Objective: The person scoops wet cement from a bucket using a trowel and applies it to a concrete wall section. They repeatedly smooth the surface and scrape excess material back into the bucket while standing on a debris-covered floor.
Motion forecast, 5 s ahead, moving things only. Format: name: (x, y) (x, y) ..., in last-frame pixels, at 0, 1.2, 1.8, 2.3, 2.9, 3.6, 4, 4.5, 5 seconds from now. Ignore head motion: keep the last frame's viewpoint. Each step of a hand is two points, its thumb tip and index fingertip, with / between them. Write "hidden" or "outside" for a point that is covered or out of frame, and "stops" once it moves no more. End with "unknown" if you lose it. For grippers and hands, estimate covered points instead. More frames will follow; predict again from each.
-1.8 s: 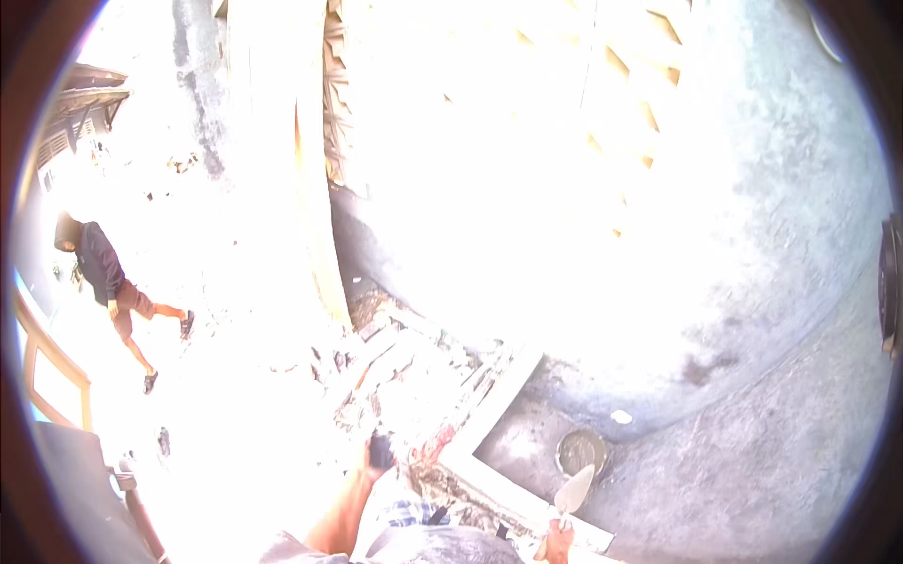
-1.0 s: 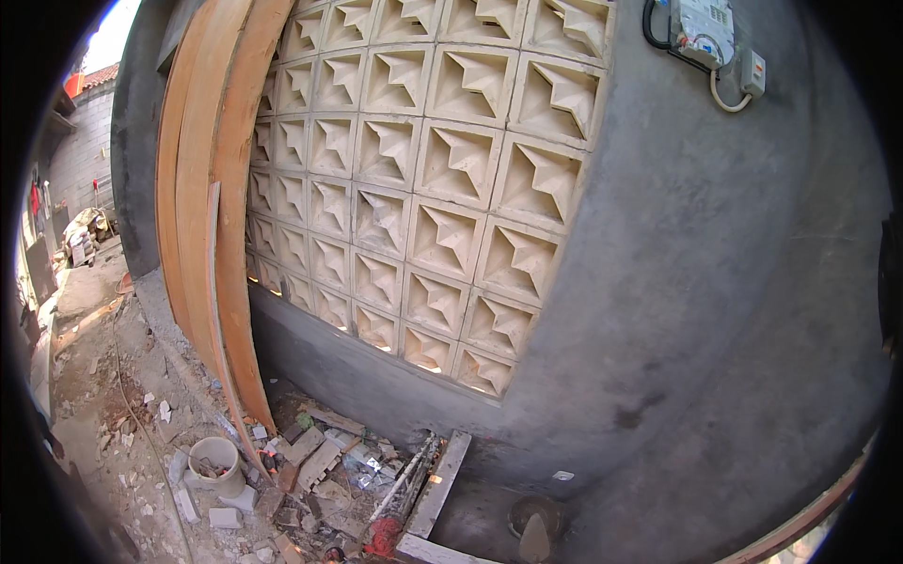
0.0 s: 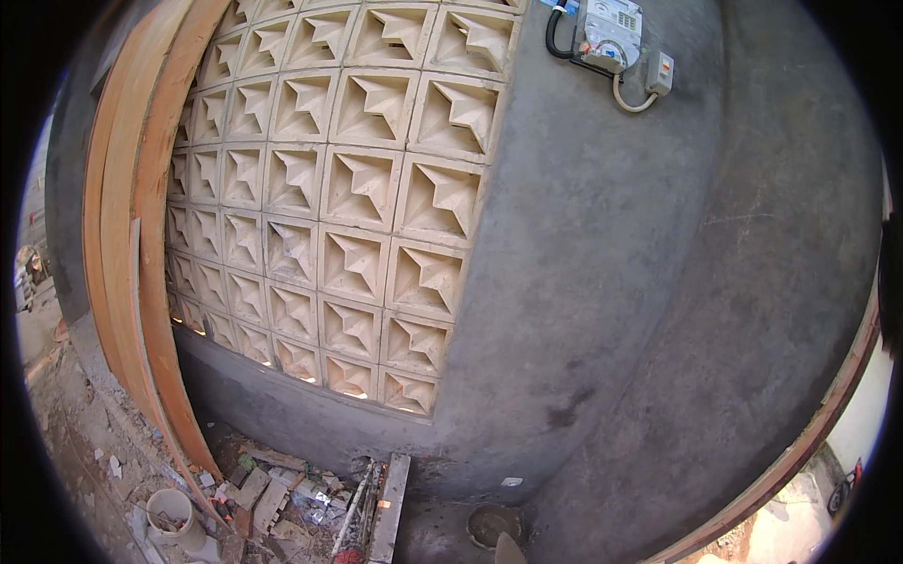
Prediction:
pointed steel trowel with wooden handle: (509, 553) (521, 560) (503, 546) (548, 554) outside outside (503, 538) (501, 526) (507, 530)
flat notched wooden board: (251, 488) (251, 488) (251, 488) (251, 488) (251, 488) (263, 497) (340, 509) (395, 498) (381, 493)
left hand: (362, 544)/(357, 543) outside outside (258, 541)/(247, 531) (244, 495)/(240, 488) (258, 497)/(252, 487) (337, 507)/(331, 503) (401, 490)/(391, 479) (382, 485)/(383, 478)
right hand: outside outside outside outside outside outside (500, 560)/outside (497, 543)/(499, 549) (502, 543)/(506, 545)

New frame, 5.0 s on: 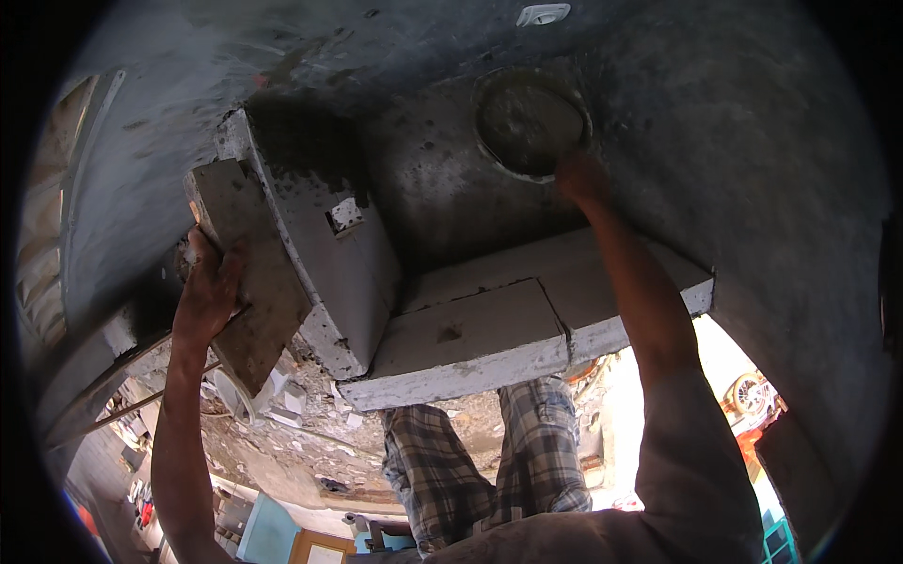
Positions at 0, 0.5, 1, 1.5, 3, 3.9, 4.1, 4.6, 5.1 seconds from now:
pointed steel trowel with wooden handle: (559, 134) (542, 143) (505, 137) (642, 119) (528, 140) (645, 106) (462, 151) (536, 127) (514, 132)
flat notched wooden board: (251, 275) (251, 276) (258, 261) (252, 214) (245, 230) (253, 225) (253, 222) (251, 226) (251, 230)
left hand: (237, 266)/(231, 238) (231, 266)/(230, 248) (247, 256)/(229, 235) (245, 180)/(212, 176) (231, 204)/(211, 190) (248, 200)/(219, 186) (244, 194)/(218, 190) (242, 216)/(241, 195) (238, 211)/(237, 202)
right hand: (557, 168)/(566, 166) (558, 182)/(573, 197) (512, 179)/(522, 190) (585, 193)/(574, 178) (552, 168)/(557, 180) (604, 158)/(595, 154) (447, 208)/(466, 195) (551, 174)/(554, 171) (541, 164)/(545, 177)

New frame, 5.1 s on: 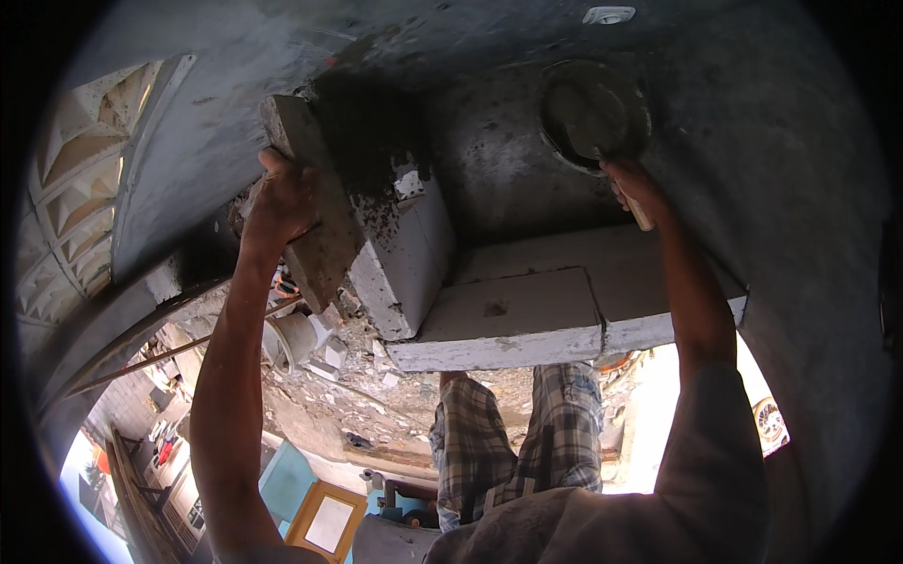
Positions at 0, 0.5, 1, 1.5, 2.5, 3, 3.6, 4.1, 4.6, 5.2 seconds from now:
pointed steel trowel with wooden handle: (583, 130) (618, 113) (487, 153) (436, 144) (630, 130) (631, 145) (588, 140) (613, 126) (565, 167) (685, 223)
flat notched wooden board: (315, 204) (312, 200) (307, 203) (311, 209) (329, 197) (335, 269) (333, 276) (337, 273) (347, 269) (351, 258)
left hand: (303, 186)/(302, 177) (302, 180)/(294, 172) (298, 201)/(298, 181) (292, 205)/(291, 184) (319, 191)/(316, 170) (325, 265)/(301, 236) (326, 263)/(284, 235) (334, 265)/(308, 237) (346, 247)/(318, 239) (348, 250)/(326, 233)
right hand: (606, 165)/(609, 179) (607, 165)/(600, 172) (475, 220)/(478, 213) (441, 173)/(439, 165) (640, 171)/(650, 161) (643, 185)/(651, 178) (601, 155)/(608, 167) (619, 171)/(632, 185) (576, 234)/(562, 246) (627, 266)/(654, 247)

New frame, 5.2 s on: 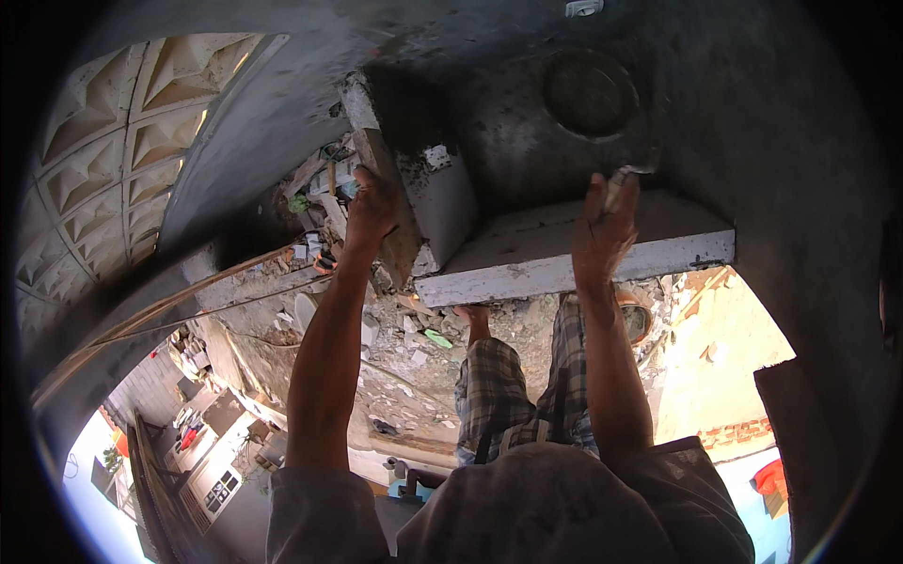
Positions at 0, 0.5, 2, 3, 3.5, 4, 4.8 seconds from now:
pointed steel trowel with wooden handle: (642, 141) (615, 108) (463, 179) (592, 115) (594, 108) (579, 154) (573, 186)
flat notched wooden board: (388, 207) (389, 213) (383, 213) (384, 216) (384, 215) (386, 222) (403, 247)
left hand: (386, 200)/(368, 187) (389, 198)/(361, 192) (382, 207)/(365, 193) (382, 205)/(359, 198) (380, 196)/(364, 188) (385, 208)/(365, 191) (407, 227)/(385, 222)
right hand: (598, 175)/(623, 166) (619, 157)/(625, 154) (513, 215)/(521, 204) (612, 140)/(621, 149) (601, 150)/(609, 165) (593, 213)/(579, 223) (556, 279)/(577, 263)

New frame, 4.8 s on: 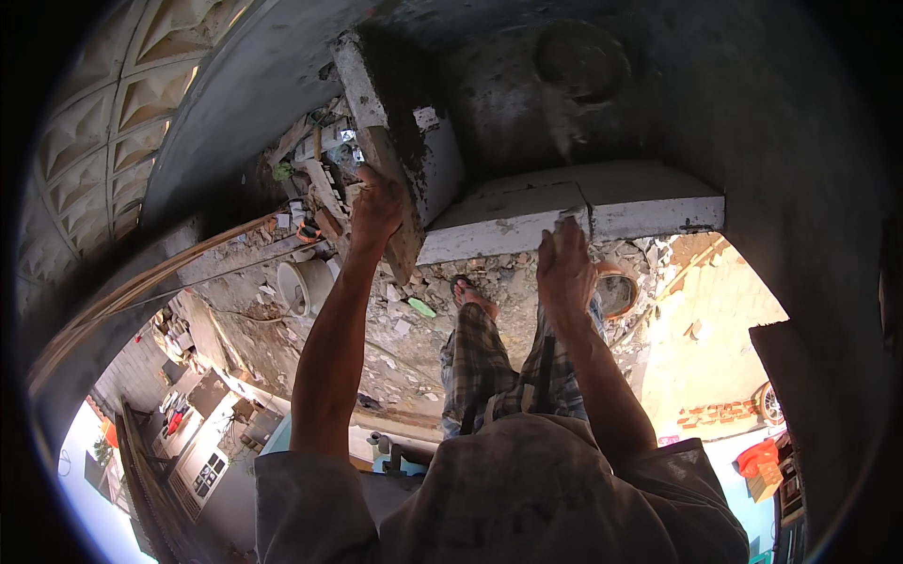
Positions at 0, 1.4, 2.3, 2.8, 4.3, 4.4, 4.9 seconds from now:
pointed steel trowel with wooden handle: (566, 141) (551, 67) (527, 184) (474, 208) (595, 60) (571, 80) (479, 231)
flat notched wooden board: (391, 204) (393, 208) (394, 209) (394, 207) (394, 209) (395, 210) (357, 278)
left hand: (395, 184)/(373, 178) (391, 194)/(371, 189) (399, 194)/(375, 188) (394, 192)/(374, 179) (395, 190)/(372, 185) (398, 190)/(375, 185) (348, 267)/(321, 254)
right hand: (548, 232)/(568, 218) (577, 105)/(583, 122) (538, 259)/(546, 242) (498, 220)/(495, 236) (603, 100)/(618, 92) (584, 144)/(594, 139) (504, 269)/(512, 253)

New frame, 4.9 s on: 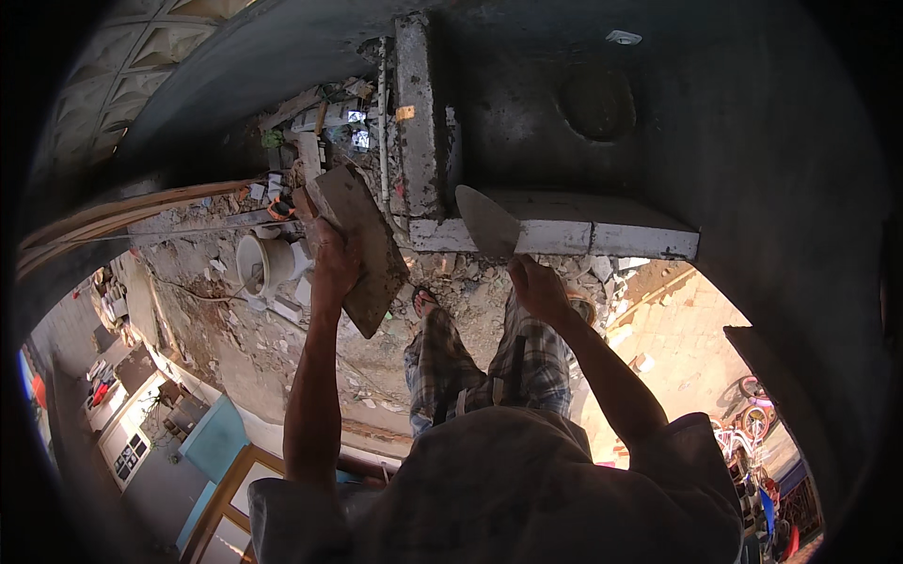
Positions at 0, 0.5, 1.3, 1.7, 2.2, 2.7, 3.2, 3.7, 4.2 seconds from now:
pointed steel trowel with wooden handle: (492, 227) (455, 172) (534, 175) (594, 211) (628, 119) (455, 161) (443, 30) (567, 37) (616, 121)
flat notched wooden board: (360, 251) (431, 283) (454, 218) (524, 171) (535, 218) (391, 330) (383, 348) (350, 301) (345, 194)
left hand: (354, 237)/(326, 219) (418, 274)/(399, 266) (442, 200)/(430, 184) (513, 138)/(514, 134) (517, 191)/(517, 175) (365, 322)/(366, 305) (357, 340)/(361, 329) (331, 299)/(324, 290) (336, 196)/(315, 182)
right hand: (512, 265)/(516, 253) (486, 180)/(499, 173) (555, 233)/(562, 219) (629, 258)/(637, 240) (636, 169)/(640, 164) (492, 173)/(499, 167) (475, 34)/(487, 37) (589, 102)/(598, 87) (614, 167)/(628, 157)

